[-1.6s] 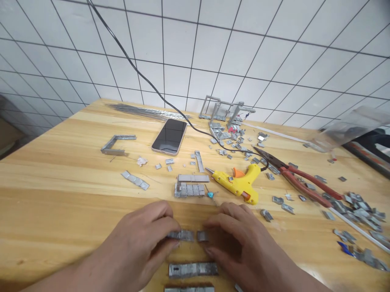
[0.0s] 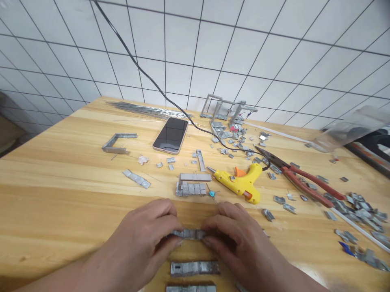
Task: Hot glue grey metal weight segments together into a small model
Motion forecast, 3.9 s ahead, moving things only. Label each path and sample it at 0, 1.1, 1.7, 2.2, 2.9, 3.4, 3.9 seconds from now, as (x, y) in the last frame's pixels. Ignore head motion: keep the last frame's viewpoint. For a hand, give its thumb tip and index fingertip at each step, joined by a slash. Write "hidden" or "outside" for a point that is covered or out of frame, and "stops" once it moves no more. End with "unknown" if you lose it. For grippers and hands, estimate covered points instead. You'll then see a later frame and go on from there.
left hand: (173, 232)/(181, 242) (171, 236)/(181, 236) (175, 210)/(167, 230) (175, 211)/(173, 221) (172, 207)/(174, 210) (171, 209)/(171, 209) (172, 212)/(171, 211)
right hand: (206, 232)/(203, 239) (212, 236)/(206, 237) (236, 219)/(248, 241) (247, 210)/(245, 224) (256, 212)/(244, 205) (270, 203)/(257, 194) (337, 199)/(322, 189)

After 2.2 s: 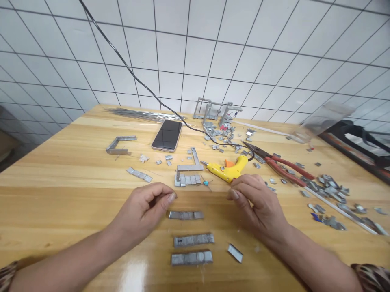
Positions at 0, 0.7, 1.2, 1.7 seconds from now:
left hand: (175, 195)/(174, 205) (172, 192)/(174, 196) stops
right hand: (232, 189)/(232, 202) (241, 192)/(231, 187) (251, 184)/(241, 178) (298, 174)/(290, 169)

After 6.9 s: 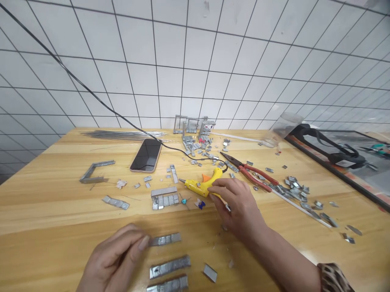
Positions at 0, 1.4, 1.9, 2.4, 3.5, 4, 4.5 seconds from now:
tiny grey metal piece: hidden (160, 181) (159, 175) (153, 261) (156, 248) (168, 168) (171, 164)
right hand: (214, 194)/(209, 194) (158, 182)/(160, 179) (156, 176)/(160, 176) (158, 258)/(154, 270) (165, 239)/(157, 254) (165, 165)/(168, 164) (166, 162)/(167, 158)

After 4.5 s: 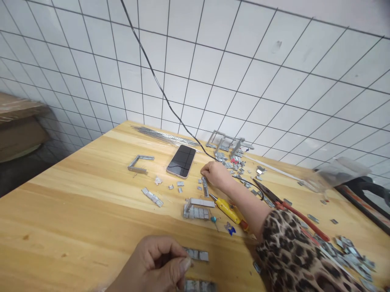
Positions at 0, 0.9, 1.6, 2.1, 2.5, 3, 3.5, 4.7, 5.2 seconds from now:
tiny grey metal piece: (202, 174) (208, 263) (224, 224) (223, 207) (217, 206) hidden hidden hidden hidden
left hand: (198, 254)/(187, 270) (215, 260)/outside (212, 241)/(211, 257) (194, 206)/(202, 199) (196, 202)/(202, 203) (196, 202)/(201, 205) (196, 201)/(200, 204) (211, 242)/(214, 246) (221, 242)/(204, 240)
right hand: (199, 171)/(199, 167) (210, 262)/(203, 268) (223, 227)/(226, 234) (227, 202)/(223, 212) (216, 201)/(217, 214) (212, 200)/(215, 213) (216, 202)/(213, 206) (237, 232)/(231, 238) (236, 243)/(233, 256)

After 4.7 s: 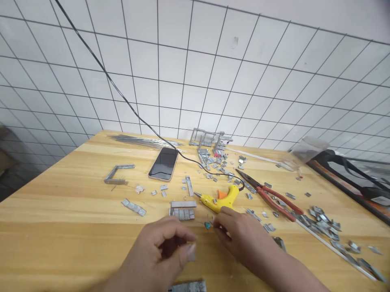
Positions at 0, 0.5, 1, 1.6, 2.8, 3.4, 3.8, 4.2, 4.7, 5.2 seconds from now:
pin with teal bead: (208, 225) (208, 225) (199, 244) (200, 212) hidden hidden hidden hidden hidden hidden
left hand: (191, 244)/(194, 247) (201, 241)/(186, 242) (201, 236)/(191, 250) (175, 211)/(177, 196) (176, 207)/(180, 204) (176, 207)/(180, 204) (175, 207)/(180, 200) stops
right hand: (222, 226)/(217, 233) (216, 239)/(215, 252) (202, 247)/(200, 249) (202, 213)/(199, 215) (197, 211)/(194, 213) (197, 212)/(194, 215) (197, 210)/(193, 213) (199, 211)/(192, 214) (198, 215)/(193, 214) (198, 214)/(196, 218)

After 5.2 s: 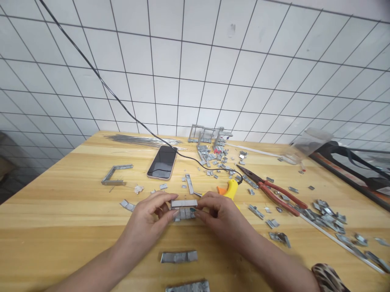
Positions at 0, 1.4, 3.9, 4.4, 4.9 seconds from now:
rectangular grey metal frame model: (184, 209) (182, 211) (111, 158) stops
C-shaped grey metal assembly: (113, 174) (113, 174) (113, 174) (109, 182) (153, 214)
left hand: (174, 209)/(179, 199) (170, 217)/(175, 218) (95, 166)/(93, 169) (107, 180)/(106, 184) (139, 225)/(140, 231)
right hand: (199, 213)/(196, 217) (231, 212)/(226, 209) unknown

